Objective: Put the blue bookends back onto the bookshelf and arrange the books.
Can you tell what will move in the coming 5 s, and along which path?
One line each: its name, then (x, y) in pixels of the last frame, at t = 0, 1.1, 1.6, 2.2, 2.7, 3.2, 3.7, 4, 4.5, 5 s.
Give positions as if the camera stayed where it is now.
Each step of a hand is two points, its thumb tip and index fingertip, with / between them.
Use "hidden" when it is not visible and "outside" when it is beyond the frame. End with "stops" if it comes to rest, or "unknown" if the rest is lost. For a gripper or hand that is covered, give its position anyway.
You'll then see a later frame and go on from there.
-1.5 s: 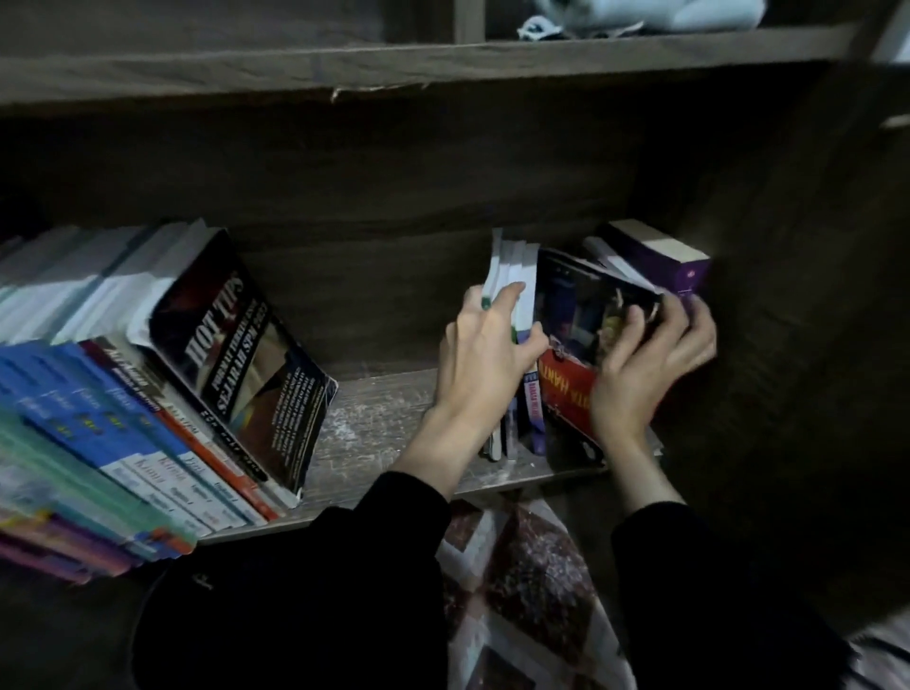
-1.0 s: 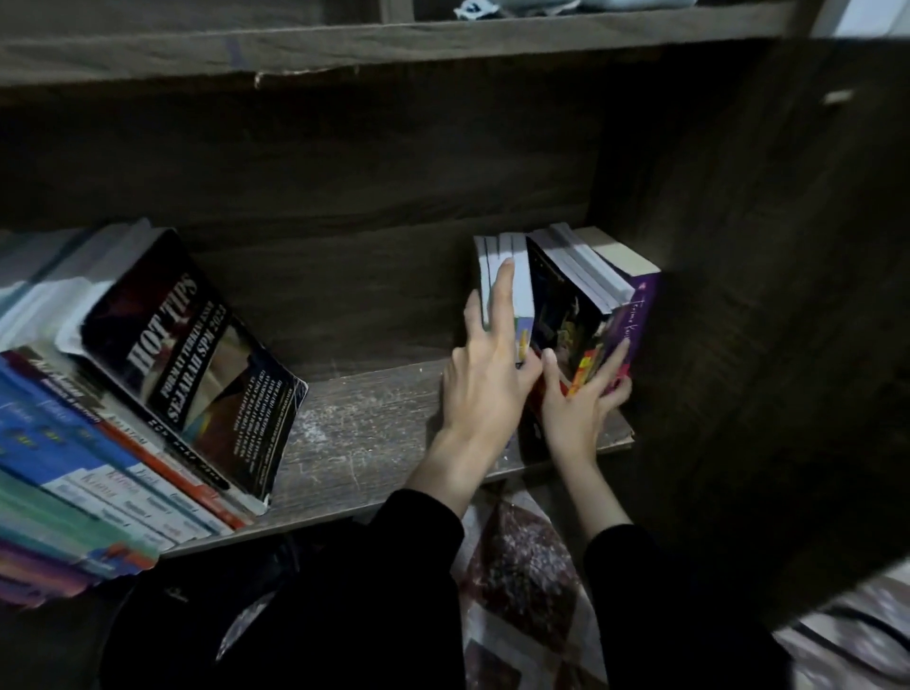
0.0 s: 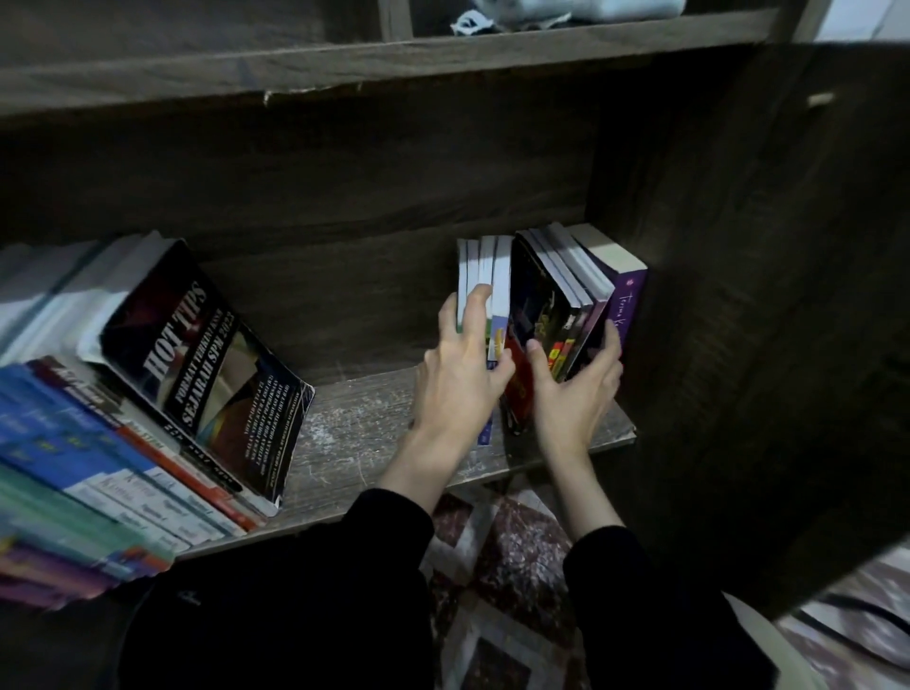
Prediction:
bunch of small books with blue cover: (485, 306) (374, 327) (292, 378) (282, 367) (283, 380) (234, 371) stops
bunch of paperbacks with black and red cover: (557, 313) (542, 325) (542, 325) (542, 325) (542, 325) (558, 319) (547, 317) (518, 330) (389, 351) (309, 374)
thick purple book: (617, 292) (617, 292) (617, 292) (617, 292) (617, 292) (613, 297) (604, 309) (564, 321) (434, 343) (358, 361)
left hand: (509, 347)/(484, 286) (380, 349)/(360, 291) (286, 368)/(245, 305) (236, 400)/(251, 322) (283, 362)/(268, 317) (582, 314)/(546, 226) (603, 316)/(597, 253) (562, 320)/(552, 256) (423, 353)/(408, 275) (329, 368)/(294, 282)
right hand: (531, 336)/(604, 320) (358, 459)/(392, 386) (267, 491)/(310, 392) (281, 474)/(289, 387) (350, 418)/(354, 379) (582, 361)/(654, 288) (577, 354)/(613, 306) (521, 379)/(566, 295) (408, 416)/(446, 326) (333, 450)/(365, 343)

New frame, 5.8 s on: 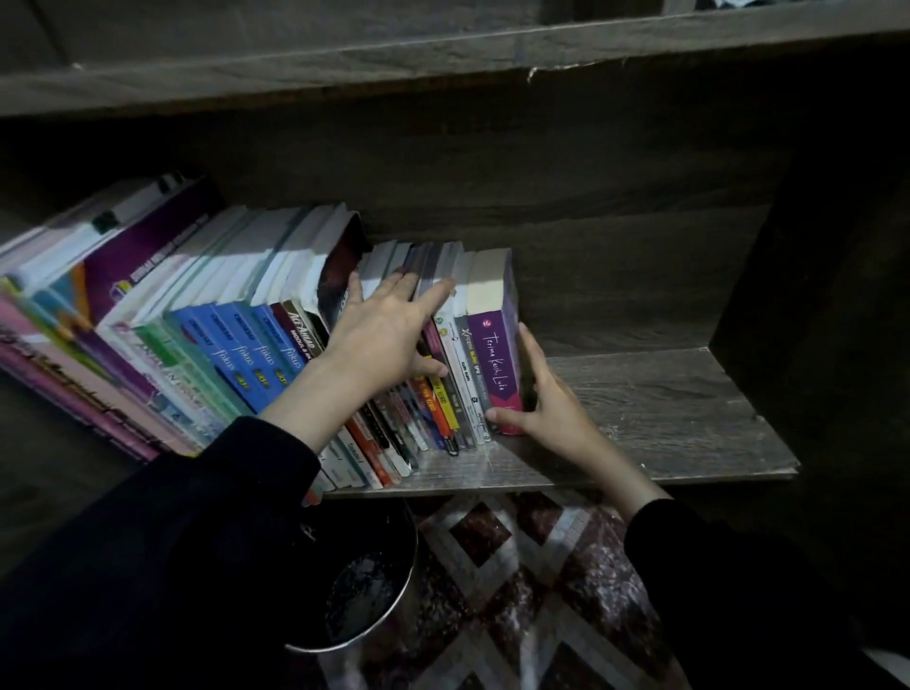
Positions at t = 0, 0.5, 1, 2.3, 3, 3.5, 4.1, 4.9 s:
bunch of paperbacks with black and red cover: (444, 356) (437, 350) (440, 358) (434, 356) (447, 330) stops
thick purple book: (495, 344) (499, 347) (499, 347) (500, 342) (517, 408) stops
left hand: (452, 366)/(452, 267) (436, 367)/(439, 337) (420, 466)/(427, 432) (444, 368)/(457, 305) (361, 542)/(364, 508) outside outside outside
right hand: (476, 412)/(523, 315) (489, 395)/(540, 324) (496, 426)/(550, 371) (499, 419)/(527, 320) (437, 521)/(440, 485) outside/(320, 681) outside outside

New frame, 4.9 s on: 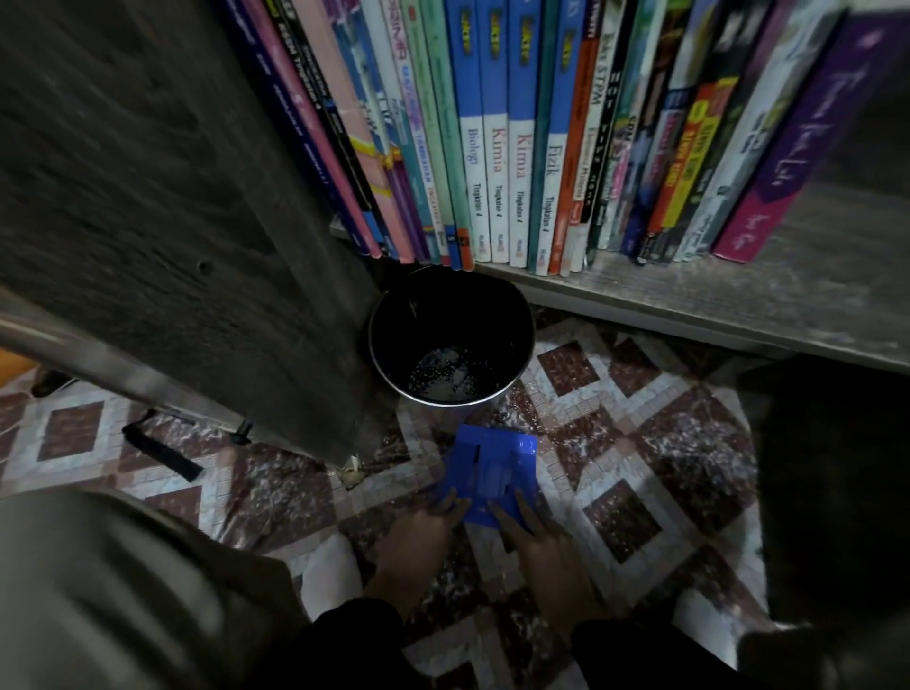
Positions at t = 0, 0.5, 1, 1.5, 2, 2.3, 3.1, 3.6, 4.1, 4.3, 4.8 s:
thick purple book: (803, 142) (803, 142) (803, 142) (803, 142) (840, 96) (847, 91) (869, 99) stops
blue bookend: (489, 472) (557, 473) outside outside outside outside (872, 167) (822, 163) (814, 144) (877, 110) (882, 125)
left hand: (447, 514)/(472, 477) (536, 420)/(544, 414) outside outside outside outside (838, 50)/outside (751, 107)/outside (733, 146)/outside (691, 196)/outside (667, 211)/(712, 20)
right hand: (530, 608)/(490, 524) (598, 436)/(568, 422) outside outside outside outside outside/(889, 141) (845, 136)/(774, 158) (838, 129)/(752, 168) outside/(896, 66) (902, 90)/(868, 87)

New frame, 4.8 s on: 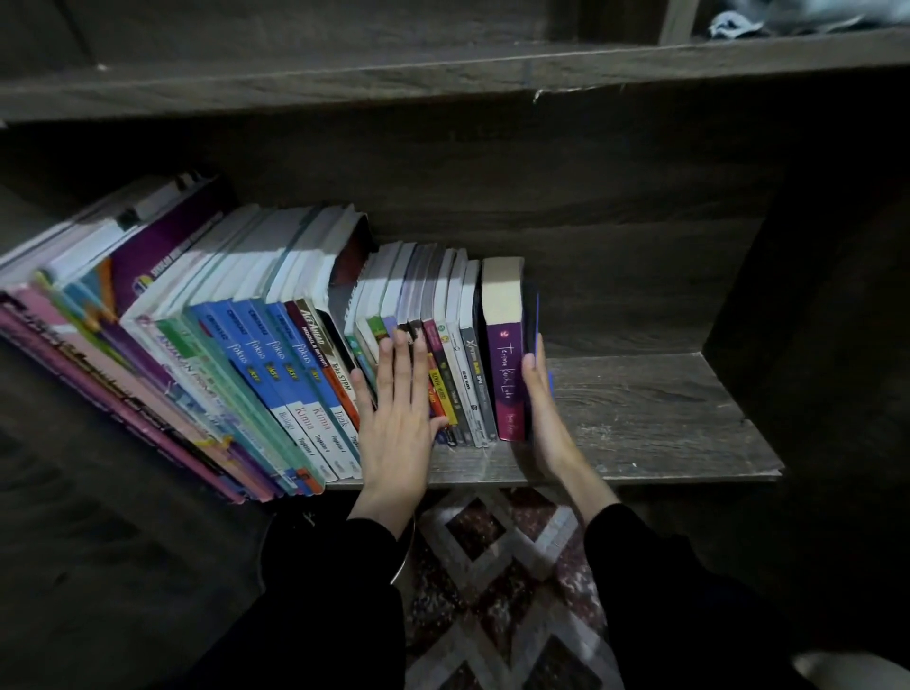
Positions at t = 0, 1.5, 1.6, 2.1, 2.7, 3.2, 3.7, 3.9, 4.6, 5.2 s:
blue bookend: (537, 349) (540, 412) (540, 412) (540, 412) (540, 412) (540, 412) (540, 412) (540, 412) (539, 388) (532, 372)
left hand: (449, 415)/(401, 335) (232, 457)/(174, 488) (184, 484)/(190, 512) (261, 470)/(266, 465) (168, 443)/(213, 414) (163, 437)/(209, 408) (312, 451)/(361, 472) (319, 435)/(349, 478) (418, 435)/(423, 457) (453, 375)/(464, 415)
right hand: (518, 345)/(525, 329) (441, 460)/(444, 452) (401, 447)/(400, 452) (419, 407)/(390, 455) (265, 477)/(335, 463) (319, 441)/(284, 468) (434, 421)/(425, 407) (461, 407)/(456, 396) (544, 403)/(540, 394) (533, 333)/(490, 356)

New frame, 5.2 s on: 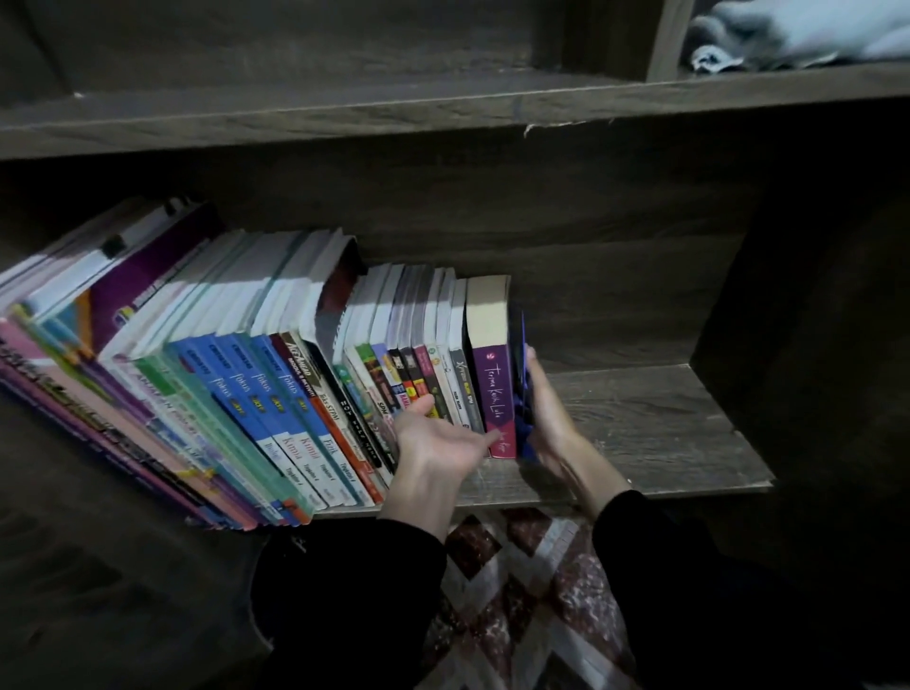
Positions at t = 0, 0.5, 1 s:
left hand: (447, 399)/(458, 437) (454, 394)/(431, 387) (438, 402)/(424, 325)
right hand: (525, 353)/(483, 376) (528, 354)/(545, 328) (492, 398)/(485, 327)

